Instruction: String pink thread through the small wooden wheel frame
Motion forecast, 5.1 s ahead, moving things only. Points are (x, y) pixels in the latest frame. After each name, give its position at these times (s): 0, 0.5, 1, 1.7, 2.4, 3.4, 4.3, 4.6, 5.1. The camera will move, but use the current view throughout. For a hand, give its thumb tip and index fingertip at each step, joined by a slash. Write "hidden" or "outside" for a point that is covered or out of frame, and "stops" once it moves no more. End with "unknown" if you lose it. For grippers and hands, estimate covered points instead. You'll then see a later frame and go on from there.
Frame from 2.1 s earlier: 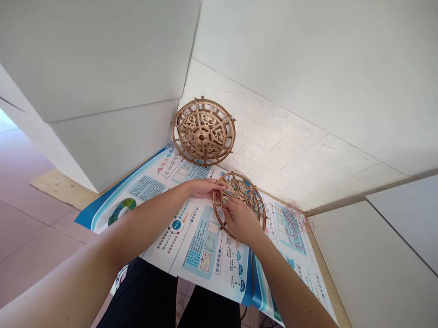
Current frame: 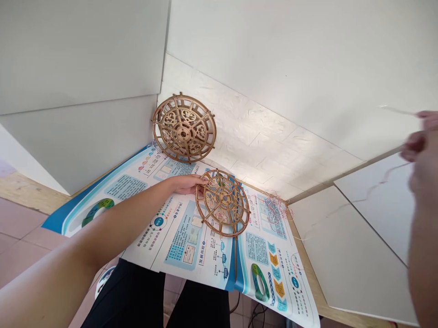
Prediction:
pink thread: hidden (226, 181) (248, 185) (248, 189) (246, 191) (234, 188) (212, 190) stops
left hand: (211, 183)/(212, 187) (211, 183)/(212, 185) (210, 183)/(213, 182) (207, 183)/(212, 173) (207, 184)/(212, 174) (208, 184)/(214, 177) unknown

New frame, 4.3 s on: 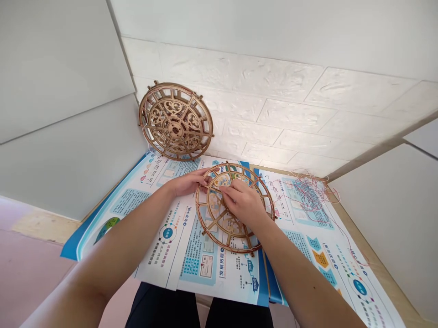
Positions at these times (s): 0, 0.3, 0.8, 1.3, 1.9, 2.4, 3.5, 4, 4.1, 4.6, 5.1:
small wooden wheel frame: (234, 205) (234, 206) (234, 206) (235, 206) (235, 206) (235, 203) (229, 194) stops
pink thread: (218, 189) (216, 189) (216, 191) (216, 190) (216, 192) (213, 195) (218, 207) (214, 213) (213, 213) (214, 210) (208, 216)
right hand: (225, 189)/(219, 190) (222, 190)/(218, 192) (222, 193)/(219, 195) (226, 191)/(219, 193) (221, 194)/(219, 196) (218, 202)/(212, 201) (223, 211)/(219, 201) (218, 215)/(215, 203) (218, 214)/(215, 203) (221, 214)/(212, 207) (222, 231)/(207, 213)

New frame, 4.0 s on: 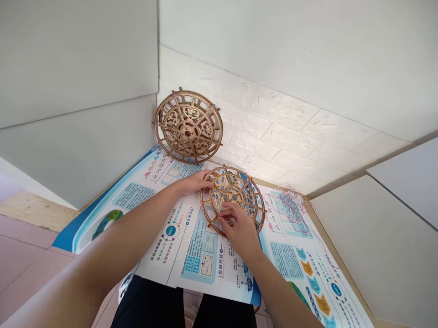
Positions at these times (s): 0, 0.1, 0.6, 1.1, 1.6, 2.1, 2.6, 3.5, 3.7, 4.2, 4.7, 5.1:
pink thread: (218, 215) (218, 215) (219, 213) (214, 217) (248, 226) (247, 224) (249, 226) (247, 227) (246, 228) (245, 229) (265, 219) (269, 218)
right hand: (222, 217)/(220, 206) (223, 217)/(220, 206) (225, 217)/(218, 209) (226, 232)/(213, 214) (252, 228)/(248, 224) (252, 224)/(249, 229) (255, 224)/(248, 225) (253, 225)/(247, 228) (254, 226)/(244, 229) (253, 228)/(241, 230) (270, 228)/(260, 219) (274, 223)/(269, 217)

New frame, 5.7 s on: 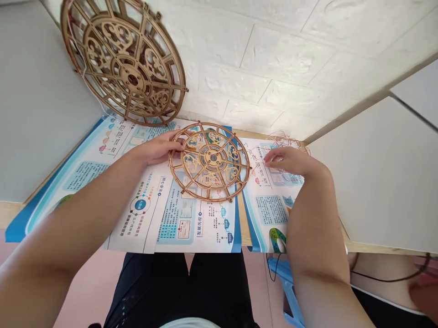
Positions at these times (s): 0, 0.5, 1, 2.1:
pink thread: (263, 162) (268, 168) (244, 160) (237, 163)
right hand: (268, 166)/(267, 164) (274, 170)/(272, 168) (245, 160)/(245, 160) (243, 164)/(237, 165)

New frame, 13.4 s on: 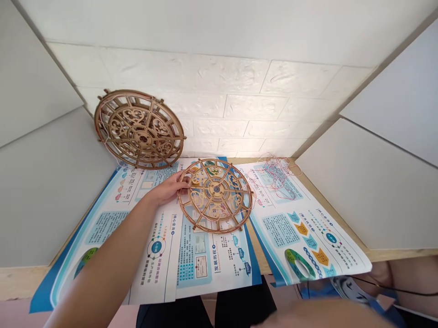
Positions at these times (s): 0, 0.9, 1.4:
pink thread: (256, 197) (243, 175) (241, 178)
right hand: outside/(273, 290) (231, 167)/(229, 166) (230, 170)/(227, 171)

